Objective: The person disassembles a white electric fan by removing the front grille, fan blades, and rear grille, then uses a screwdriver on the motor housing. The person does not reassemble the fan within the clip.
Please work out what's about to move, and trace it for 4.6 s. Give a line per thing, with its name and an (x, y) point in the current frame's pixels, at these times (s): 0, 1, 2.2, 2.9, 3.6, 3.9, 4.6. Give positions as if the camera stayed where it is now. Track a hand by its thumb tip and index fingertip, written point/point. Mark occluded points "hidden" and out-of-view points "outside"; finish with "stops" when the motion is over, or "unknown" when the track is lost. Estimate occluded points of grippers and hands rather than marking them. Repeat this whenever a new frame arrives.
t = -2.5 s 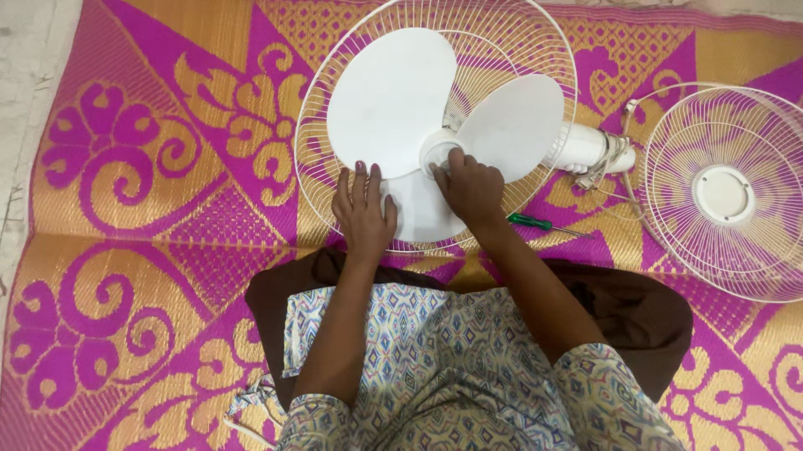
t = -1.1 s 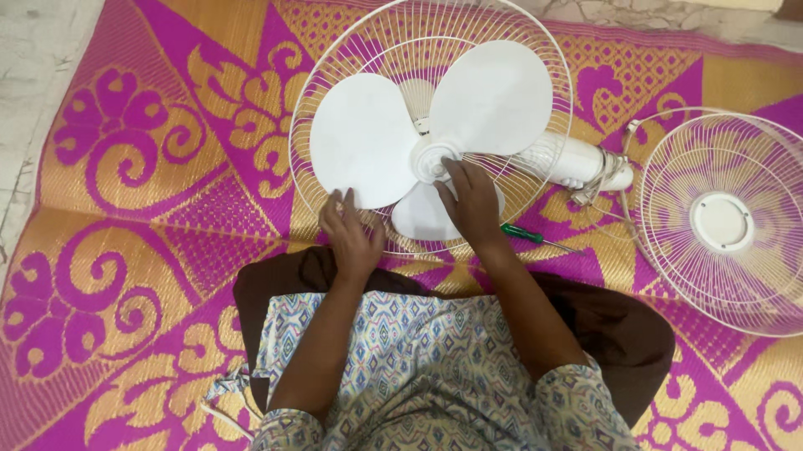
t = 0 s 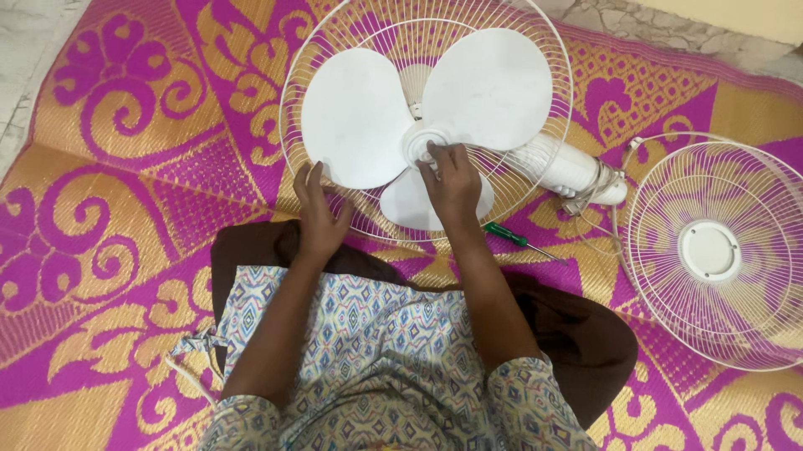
white three-blade fan propeller: (427, 144) (429, 139) (412, 141) (412, 154) stops
small white blade cap nut: (429, 152) (432, 144) (415, 148) (406, 161) stops
left hand: (345, 200)/(322, 166) (160, 325)/(165, 338) (204, 306)/(199, 292) (360, 201)/(356, 161) stops
right hand: (421, 162)/(430, 145) (430, 166)/(441, 137) (409, 173)/(418, 140) (402, 173)/(409, 151) (399, 168)/(415, 157) (406, 169)/(421, 165) (395, 175)/(414, 157)

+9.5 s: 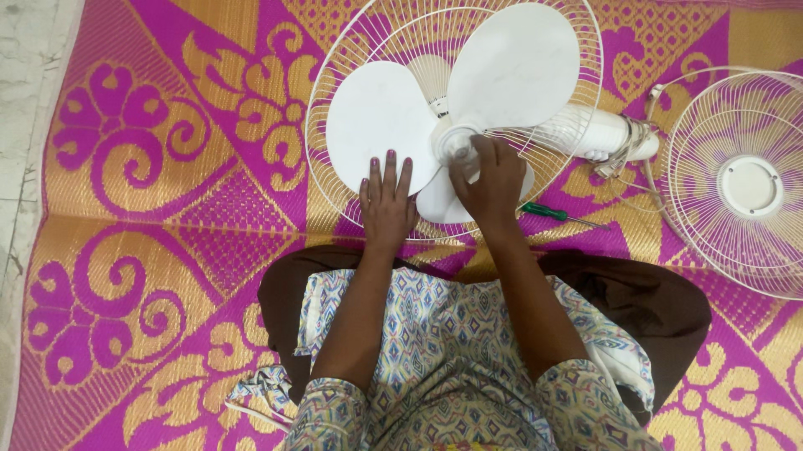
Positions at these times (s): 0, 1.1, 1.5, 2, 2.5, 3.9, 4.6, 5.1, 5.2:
white three-blade fan propeller: (459, 140) (457, 142) (456, 142) (437, 133) (424, 130) (435, 136) (440, 141) stops
small white blade cap nut: (464, 153) (464, 152) (473, 153) (585, 169) (669, 184) (662, 201) stops
left hand: (409, 201)/(408, 160) (410, 201)/(407, 161) (411, 201)/(408, 161) (398, 199)/(390, 160) (389, 203)/(380, 165) (373, 193)/(342, 170) (367, 184)/(351, 158) (354, 185)/(354, 183) (354, 185)/(354, 187)
right hand: (455, 164)/(471, 142) (451, 152)/(473, 157) (468, 164)/(488, 160) (573, 175)/(593, 163) (657, 185)/(673, 184) (479, 171)/(490, 148) (474, 186)/(484, 177) (485, 180)/(493, 173) (485, 181)/(493, 174)

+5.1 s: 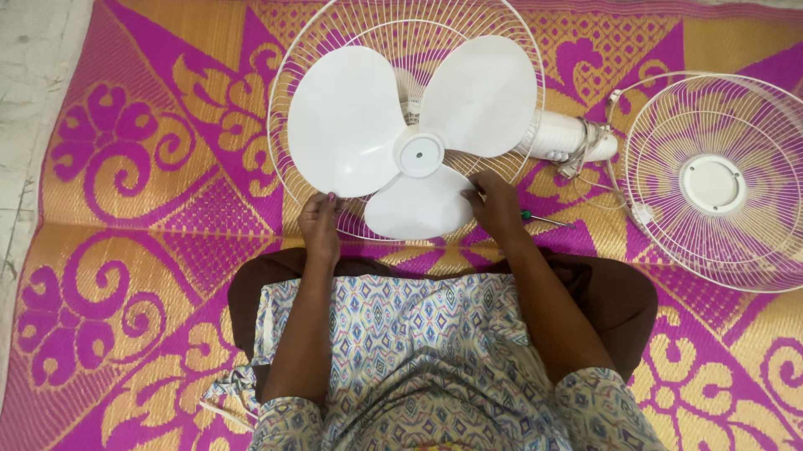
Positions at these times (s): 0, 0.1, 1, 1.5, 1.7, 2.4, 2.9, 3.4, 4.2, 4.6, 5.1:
white three-blade fan propeller: (418, 154) (417, 153) (418, 151) (418, 155) (417, 153) (416, 156) (421, 155) (417, 157) (415, 156) (412, 168) (403, 167)
left hand: (333, 196)/(333, 194) (333, 196)/(333, 198) (340, 204)/(336, 208) (352, 218)/(350, 221) (349, 212)/(344, 216) (343, 210)/(339, 210) (349, 204)/(340, 213) (358, 209)/(346, 209) (336, 199)/(344, 204) (345, 206)/(353, 203) (335, 199)/(344, 213)
right hand: (462, 191)/(470, 184) (462, 192)/(470, 184) (475, 183)/(480, 176) (478, 171)/(482, 165) (475, 175)/(480, 169) (470, 182)/(477, 177) (408, 184)/(421, 139) (411, 181)/(431, 148) (406, 183)/(410, 136) (404, 191)/(405, 146) (448, 196)/(473, 153)

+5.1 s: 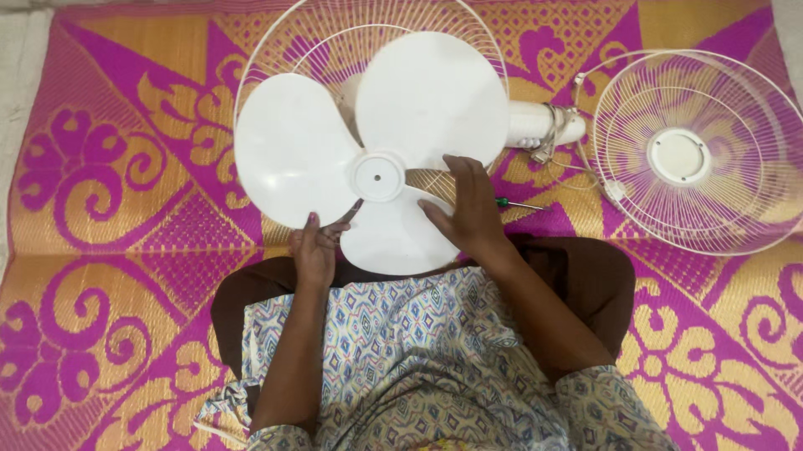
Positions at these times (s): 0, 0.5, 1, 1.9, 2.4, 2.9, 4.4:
white three-blade fan propeller: (378, 177) (411, 149) (519, 159) (715, 150) (675, 179) stops
white fan body with rear grille: (361, 115) (361, 115) (361, 115) (387, 139) stops
left hand: (311, 215)/(322, 228) (328, 210)/(349, 201) (356, 238)/(349, 216) (373, 233)/(375, 225) (382, 235)/(384, 227) (384, 237)/(388, 226) (289, 211)/(267, 205)
right hand: (424, 204)/(445, 160) (495, 186)/(494, 180) (620, 179)/(605, 171) (678, 205)/(675, 198) (675, 236)/(722, 263) (663, 230)/(655, 228) (510, 198)/(523, 171)

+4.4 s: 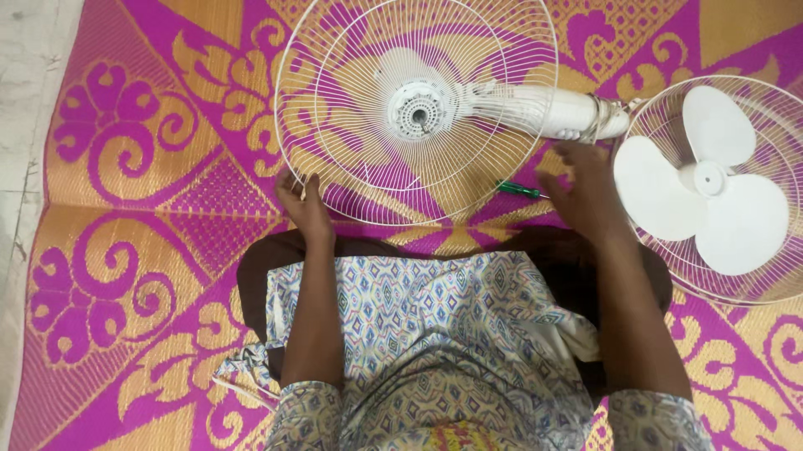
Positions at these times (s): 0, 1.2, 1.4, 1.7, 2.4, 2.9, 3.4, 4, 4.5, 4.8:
white fan body with rear grille: (422, 108) (417, 119) (418, 121) (420, 123) (420, 125) (421, 128) (419, 125) stops
round white grille lock nut: (419, 115) (419, 115) (419, 115) (421, 133) (418, 139) (419, 141) (417, 138) stops
left hand: (313, 176)/(292, 168) (314, 183)/(288, 174) (333, 181)/(282, 176) (396, 187)/(372, 143) (400, 190)/(384, 147) stops
right hand: (542, 181)/(560, 154) (444, 229)/(445, 212) (437, 204)/(446, 169) (411, 160)/(439, 122) (394, 150)/(422, 116) (395, 148)/(420, 115) (390, 141)/(417, 113) (392, 147)/(417, 114) (407, 158)/(392, 137) (398, 163)/(388, 134)

